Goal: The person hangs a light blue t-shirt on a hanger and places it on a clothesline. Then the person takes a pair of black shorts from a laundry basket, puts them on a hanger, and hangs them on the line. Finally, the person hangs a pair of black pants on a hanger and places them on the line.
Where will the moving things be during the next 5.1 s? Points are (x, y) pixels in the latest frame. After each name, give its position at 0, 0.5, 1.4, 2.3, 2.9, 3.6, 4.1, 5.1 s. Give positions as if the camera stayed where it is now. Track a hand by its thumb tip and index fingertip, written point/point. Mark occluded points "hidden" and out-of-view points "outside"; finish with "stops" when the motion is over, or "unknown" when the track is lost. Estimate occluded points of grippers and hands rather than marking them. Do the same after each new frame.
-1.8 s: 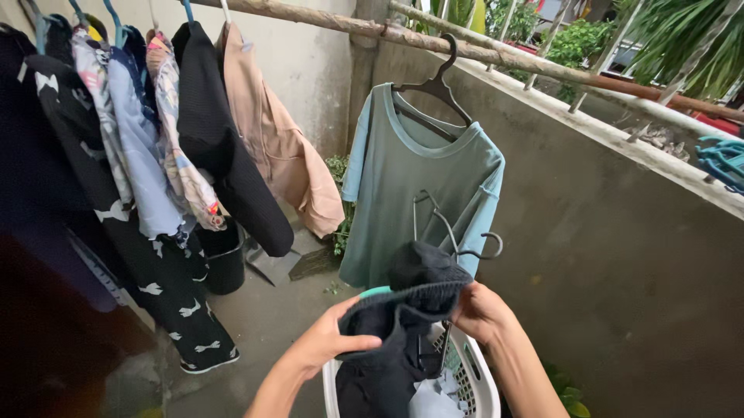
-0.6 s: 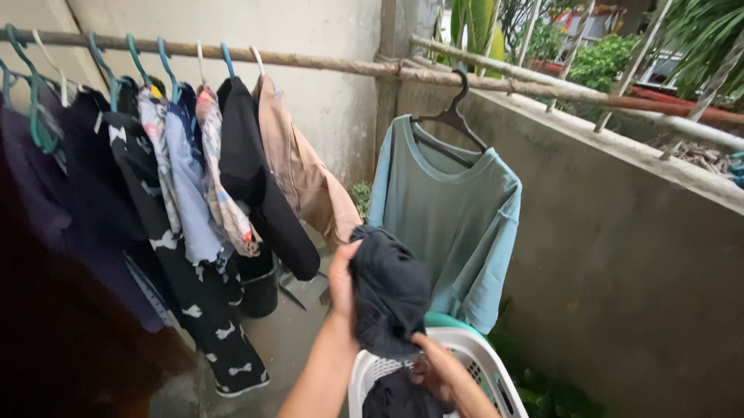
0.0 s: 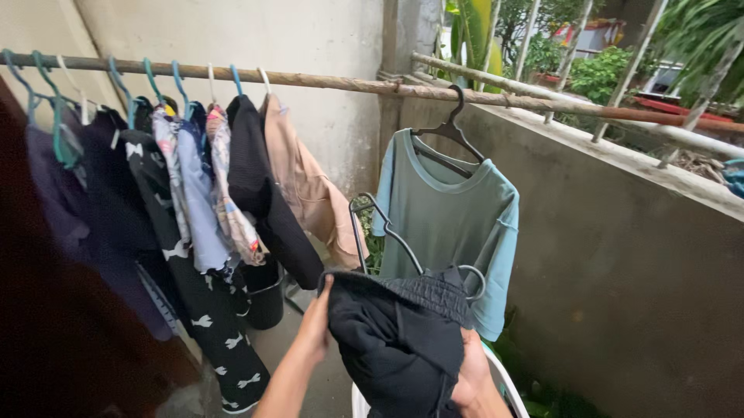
black shorts: (398, 339) (406, 325) (375, 324) (396, 301) (374, 289) (403, 281) (410, 272) (402, 304)
dark gray plastic hanger: (413, 261) (422, 257) (399, 237) (419, 222) (405, 260) (436, 236) (456, 230) (432, 335)
left hand: (328, 278)/(347, 288) (344, 287)/(385, 297) (361, 237)/(413, 258) (383, 333)/(382, 333) (389, 265)/(390, 257) (418, 294)/(417, 273) (377, 333)/(365, 301) (391, 315)/(372, 284)
right hand: (455, 324)/(419, 319) (445, 307)/(427, 307) (390, 280)/(406, 277) (420, 244)/(422, 241) (410, 293)/(397, 290) (432, 267)/(438, 257) (446, 242)/(435, 239) (416, 290)/(404, 290)

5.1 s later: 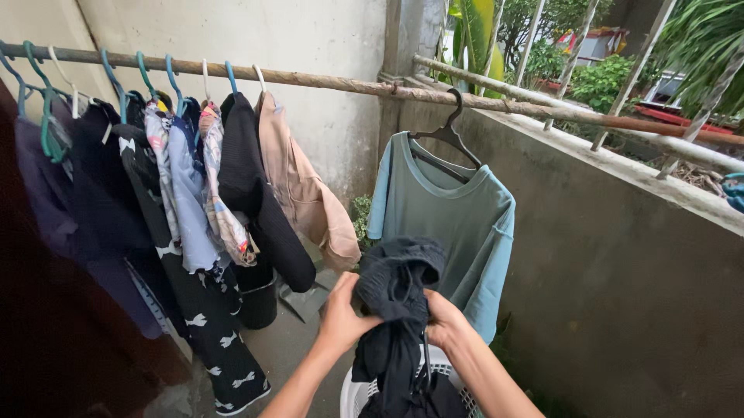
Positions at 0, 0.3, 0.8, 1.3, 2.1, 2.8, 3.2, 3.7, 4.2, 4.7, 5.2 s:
black shorts: (395, 304) (373, 305) (388, 330) (408, 322) (450, 323) (396, 338) (392, 325) (388, 312) (406, 321) (401, 317) (388, 328)
dark gray plastic hanger: (425, 337) (460, 274) (444, 282) (475, 253) (475, 241) (436, 292) (438, 264) (483, 238) (429, 226) (496, 206) (482, 250)
left hand: (383, 316)/(365, 284) (311, 290)/(298, 284) (329, 292)/(321, 282) (328, 278)/(337, 277) (419, 321)/(403, 308) (388, 220)/(416, 231) (384, 215)/(417, 228) (378, 216)/(412, 247) (382, 266)/(381, 255) (303, 268)/(337, 243) (318, 256)/(349, 249)
right hand: (410, 290)/(398, 291) (448, 284)/(447, 278) (446, 310)/(454, 292) (484, 276)/(482, 267) (458, 250)/(451, 249) (416, 308)/(413, 307) (400, 288)/(386, 301) (445, 275)/(458, 266) (427, 250)/(432, 251) (492, 223)/(491, 221) (481, 267)/(486, 267)

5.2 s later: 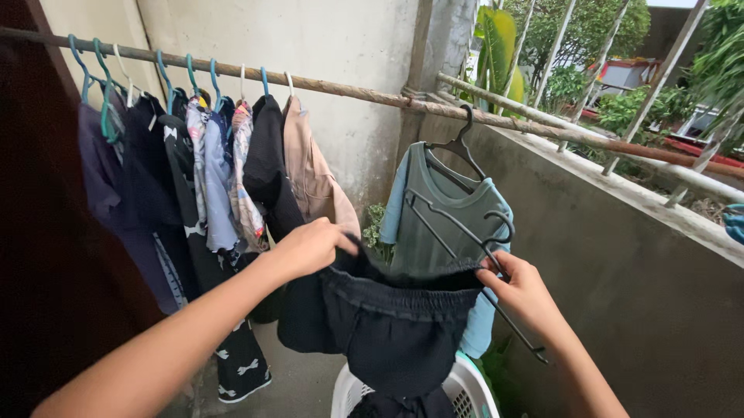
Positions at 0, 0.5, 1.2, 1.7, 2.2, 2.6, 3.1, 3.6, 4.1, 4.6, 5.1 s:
black shorts: (384, 319) (329, 290) (373, 327) (353, 298) (352, 306) (352, 311) (373, 353) (358, 346) (357, 362) (365, 348) (379, 348)
dark gray plastic hanger: (479, 255) (462, 271) (422, 254) (430, 245) (416, 228) (338, 236) (352, 284) (369, 302) (365, 302) (369, 285) (384, 261)
left hand: (328, 247)/(356, 244) (330, 234)/(356, 218) (391, 251)/(399, 236) (406, 229)/(397, 220) (386, 214)/(374, 208) (318, 240)/(304, 241) (341, 288)/(326, 294) (298, 245)/(299, 255) (318, 284)/(323, 293) (316, 298)/(312, 291) (323, 286)/(316, 285)
right hand: (476, 271)/(482, 273) (492, 278)/(486, 281) (439, 250)/(434, 254) (440, 269)/(448, 248) (396, 308)/(409, 310) (447, 295)/(466, 290) (409, 286)/(425, 279) (405, 318)/(428, 316) (395, 308)/(417, 313) (399, 296)/(423, 300) (428, 257)/(442, 255)

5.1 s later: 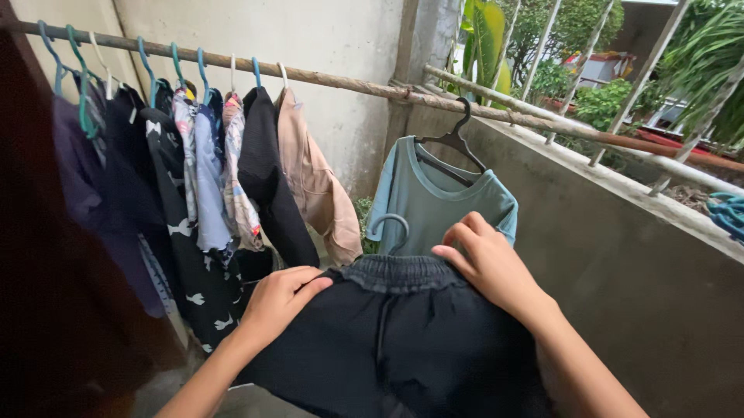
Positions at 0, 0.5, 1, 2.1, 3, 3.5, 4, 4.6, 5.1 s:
black shorts: (389, 343) (376, 328) (380, 324) (385, 315) (394, 328) (407, 332) (360, 377) (374, 330) (385, 326)
dark gray plastic hanger: (391, 255) (380, 246) (387, 239) (400, 236) (428, 258) (424, 256) (388, 324) (406, 263) (401, 256)
left hand: (329, 283)/(319, 281) (311, 259)/(297, 270) (336, 260)/(334, 245) (343, 262)/(336, 254) (335, 262)/(337, 262) (367, 274)/(363, 270) (366, 317)/(364, 317) (334, 272)/(336, 271) (331, 266)/(332, 266)
right hand: (437, 250)/(449, 247) (447, 285)/(465, 284) (445, 284)/(459, 282) (411, 217)/(418, 233) (433, 225)/(444, 245) (433, 223)/(431, 237) (415, 317)/(412, 299) (408, 243)/(414, 240) (405, 229)/(407, 223)

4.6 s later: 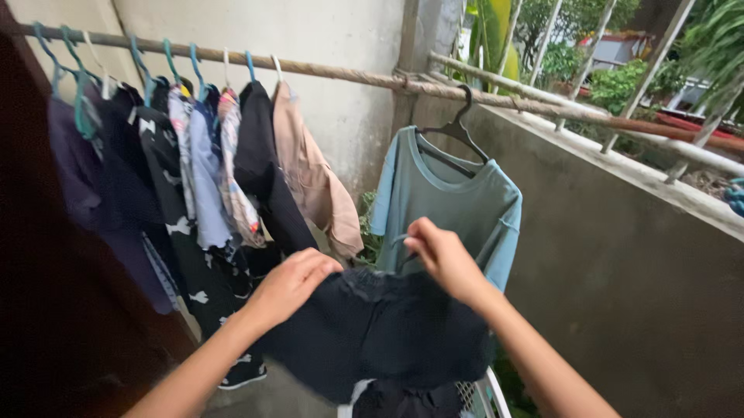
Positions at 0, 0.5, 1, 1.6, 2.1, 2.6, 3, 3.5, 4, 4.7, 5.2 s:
black shorts: (372, 331) (384, 326) (390, 330) (395, 298) (387, 287) (447, 257) (444, 222) (379, 181) (373, 174) (363, 177) (361, 171)
dark gray plastic hanger: (405, 261) (401, 254) (400, 246) (395, 219) (398, 199) (461, 159) (447, 123) (380, 98) (372, 97) (353, 104) (350, 99)
beige garment on a white hanger: (314, 172) (314, 172) (314, 172) (314, 172) (314, 172) (314, 172) (307, 161) (306, 177) (328, 192) stops
left hand: (330, 271)/(333, 270) (329, 265)/(330, 265) (348, 275)/(344, 268) (337, 242)/(344, 232) (347, 222)/(346, 216) (345, 155)/(332, 132) (329, 173)/(311, 133) (310, 174)/(307, 135) (325, 179)/(322, 139) (336, 166)/(325, 126) (333, 153)/(325, 117)
right hand: (407, 241)/(414, 237) (401, 227)/(404, 220) (408, 222)/(411, 213) (495, 219)/(492, 219) (448, 250)/(456, 235) (533, 223)/(548, 214) (497, 177)/(517, 180) (401, 132)/(414, 140) (382, 131)/(395, 139) (358, 136)/(369, 143) (347, 144)/(363, 131)

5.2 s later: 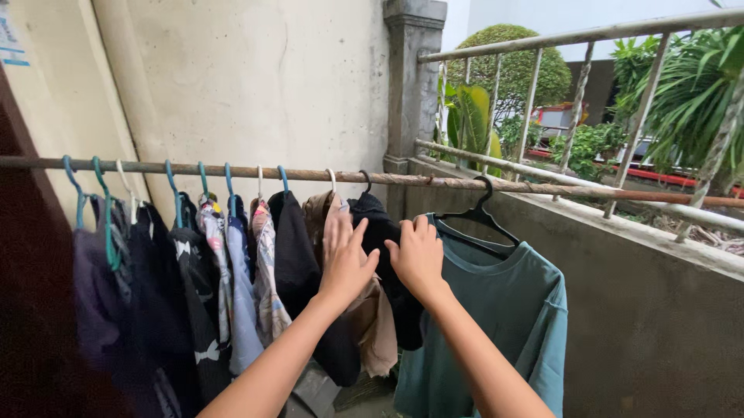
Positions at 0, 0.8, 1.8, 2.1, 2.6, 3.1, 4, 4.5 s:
black shorts: (386, 261) (341, 258) (341, 258) (341, 258) (341, 258) (341, 258) (341, 258) hidden
dark gray plastic hanger: (366, 194) (314, 189) (314, 189) (314, 189) (314, 189) (314, 189) hidden hidden
beige garment on a white hanger: (355, 290) (286, 282) stops
left hand: (376, 253)/(364, 219) (630, 292)/(634, 261) outside outside outside outside outside outside
right hand: (389, 243)/(403, 229) (640, 283)/(647, 264) outside outside outside outside outside outside

